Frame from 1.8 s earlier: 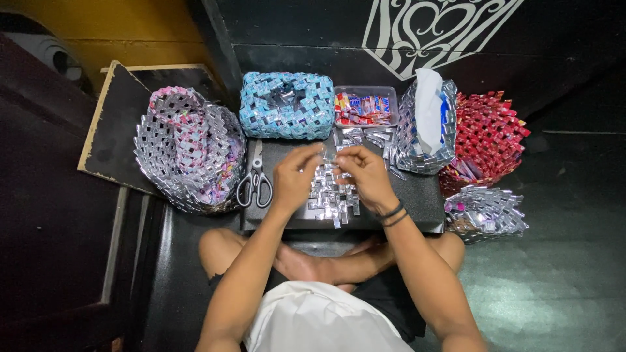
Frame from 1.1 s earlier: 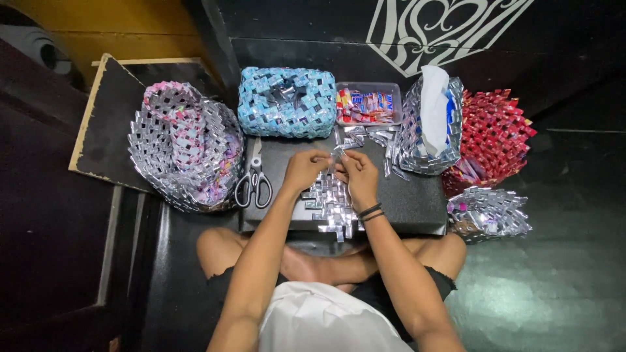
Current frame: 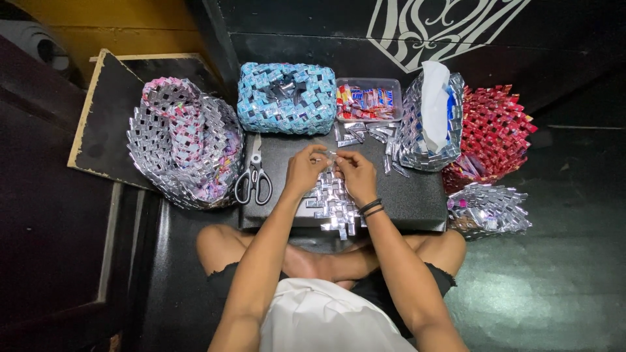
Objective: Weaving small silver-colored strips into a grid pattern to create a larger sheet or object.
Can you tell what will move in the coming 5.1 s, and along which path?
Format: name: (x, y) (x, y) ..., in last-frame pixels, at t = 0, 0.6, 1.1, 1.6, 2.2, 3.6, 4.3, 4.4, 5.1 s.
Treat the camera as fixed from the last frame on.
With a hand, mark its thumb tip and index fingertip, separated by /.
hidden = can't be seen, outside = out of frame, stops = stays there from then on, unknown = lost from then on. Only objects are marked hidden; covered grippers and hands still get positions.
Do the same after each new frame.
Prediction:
right hand: (338, 160)/(338, 154) (339, 170)/(337, 155) (338, 168)/(337, 167) (338, 168)/(336, 166) (341, 165)/(339, 165) (345, 161)/(342, 163) (346, 161)/(343, 161) (346, 160)/(343, 161) (341, 167)/(345, 154)

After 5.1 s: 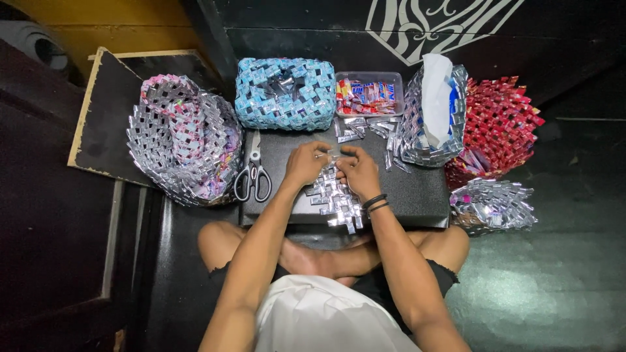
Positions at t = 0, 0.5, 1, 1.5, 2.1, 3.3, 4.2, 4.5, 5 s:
right hand: (339, 164)/(343, 152) (338, 165)/(342, 153) (335, 169)/(342, 157) (336, 171)/(341, 160) (335, 168)/(338, 166) (335, 170)/(342, 158) (334, 171)/(341, 161) stops

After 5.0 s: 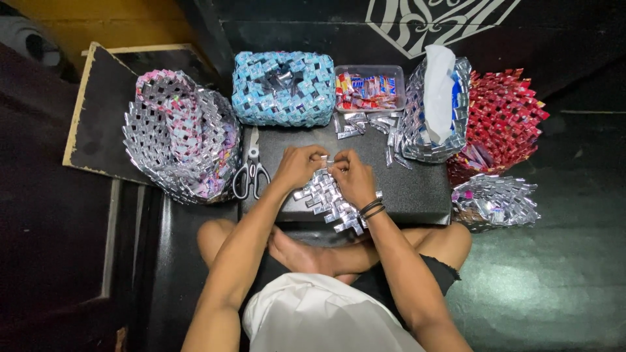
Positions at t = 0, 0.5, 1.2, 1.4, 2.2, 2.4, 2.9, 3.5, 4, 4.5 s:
left hand: (321, 166)/(326, 156) (317, 169)/(321, 156) (322, 163)/(324, 154) (322, 158)/(324, 154) (324, 166)/(323, 161) (322, 158)/(325, 155) (324, 173)/(319, 162) (345, 193)/(336, 169) (343, 196)/(329, 165) (322, 191)/(310, 165)
right hand: (331, 172)/(337, 161) (330, 172)/(336, 159) (331, 173)/(334, 160) (332, 169)/(332, 164) (341, 162)/(337, 162) (341, 164)/(337, 164) (344, 162)/(342, 162) (358, 149)/(356, 150) (345, 182)/(341, 167) (343, 185)/(346, 163)

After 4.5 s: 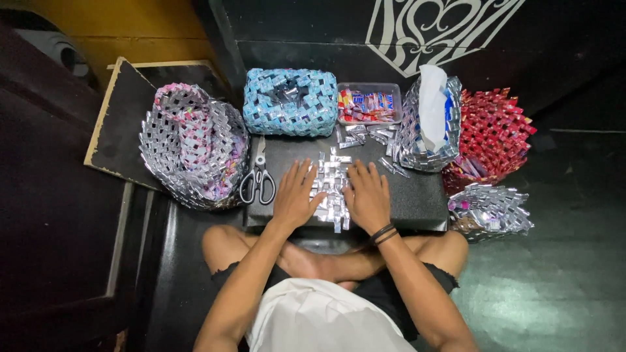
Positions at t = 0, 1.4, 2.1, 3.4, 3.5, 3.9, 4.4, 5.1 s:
woven silver sheet: (331, 190) (327, 173) (325, 182) stops
folded silver strip: hidden hidden hidden (360, 153) (343, 166) (340, 164) (338, 156) (365, 141)
left hand: (326, 193)/(315, 167) (335, 199)/(330, 176) (321, 179)/(322, 162) (328, 176)/(324, 159) (339, 172)/(330, 151) (336, 169)/(333, 163) (333, 160)/(331, 154) (339, 194)/(332, 174)
right hand: (346, 188)/(350, 166) (346, 201)/(344, 193) (331, 177)/(329, 159) (362, 162)/(362, 147) (352, 174)/(353, 159) (349, 172)/(347, 166) (345, 162)/(344, 159) (363, 145)/(361, 135)

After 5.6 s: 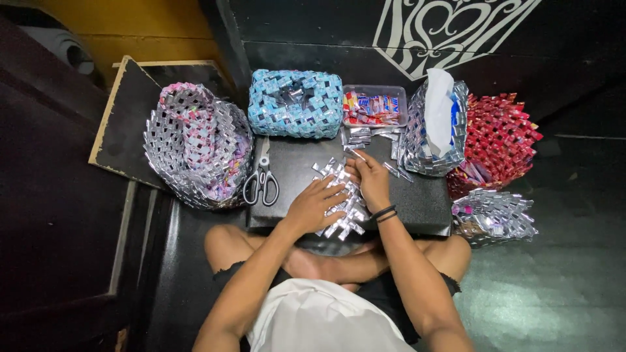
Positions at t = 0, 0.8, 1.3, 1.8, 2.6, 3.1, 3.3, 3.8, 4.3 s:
woven silver sheet: (337, 198) (335, 206) (334, 209) (335, 212) (324, 211) stops
folded silver strip: (357, 154) (350, 166) (347, 167) (329, 164) (323, 164) stops
folded silver strip: hidden hidden hidden hidden (353, 145) (353, 145) (353, 145) (352, 146) (353, 160)
left hand: (344, 212)/(347, 196) (331, 171)/(331, 167) (331, 170)/(332, 169) (332, 177)/(328, 165) (332, 174)/(325, 167) (330, 175)/(327, 171) stops
right hand: (360, 160)/(357, 151) (349, 170)/(348, 162) (345, 174)/(346, 168) (334, 171)/(335, 167) (336, 173)/(334, 170) (336, 175)/(335, 171) (338, 173)/(336, 169) (356, 157)/(353, 148) (360, 164)/(358, 161)

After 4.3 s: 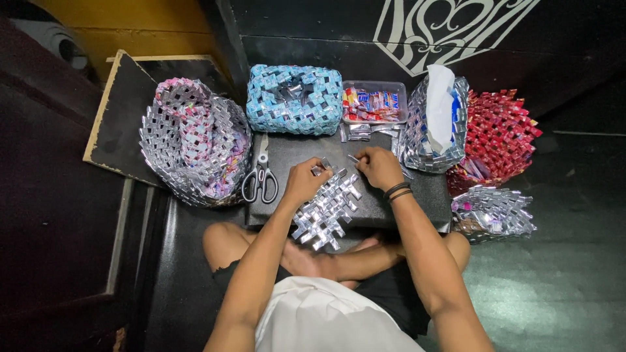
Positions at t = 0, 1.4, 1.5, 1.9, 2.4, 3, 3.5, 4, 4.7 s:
woven silver sheet: (326, 207) (327, 209) (329, 207) (335, 192) stops
folded silver strip: (325, 164) (325, 165) (326, 162) (322, 149) (324, 155) stops
folded silver strip: (354, 158) (354, 151) (356, 149) (364, 152) (357, 172) (362, 177) (357, 174) stops
left hand: (329, 176)/(327, 170) (332, 175)/(328, 172) (329, 172)/(327, 169) (326, 158)/(311, 136) (360, 183)/(359, 174) (361, 189)/(357, 175) (355, 184)/(356, 180) (353, 183)/(352, 176) (355, 194)/(348, 185)
right hand: (361, 163)/(359, 160) (356, 155)/(354, 153) (358, 153)/(357, 154) (363, 155)/(367, 152) (363, 175)/(367, 167) (366, 179)/(367, 164) (363, 177)/(365, 164) (365, 176)/(365, 173) (357, 180)/(360, 177)

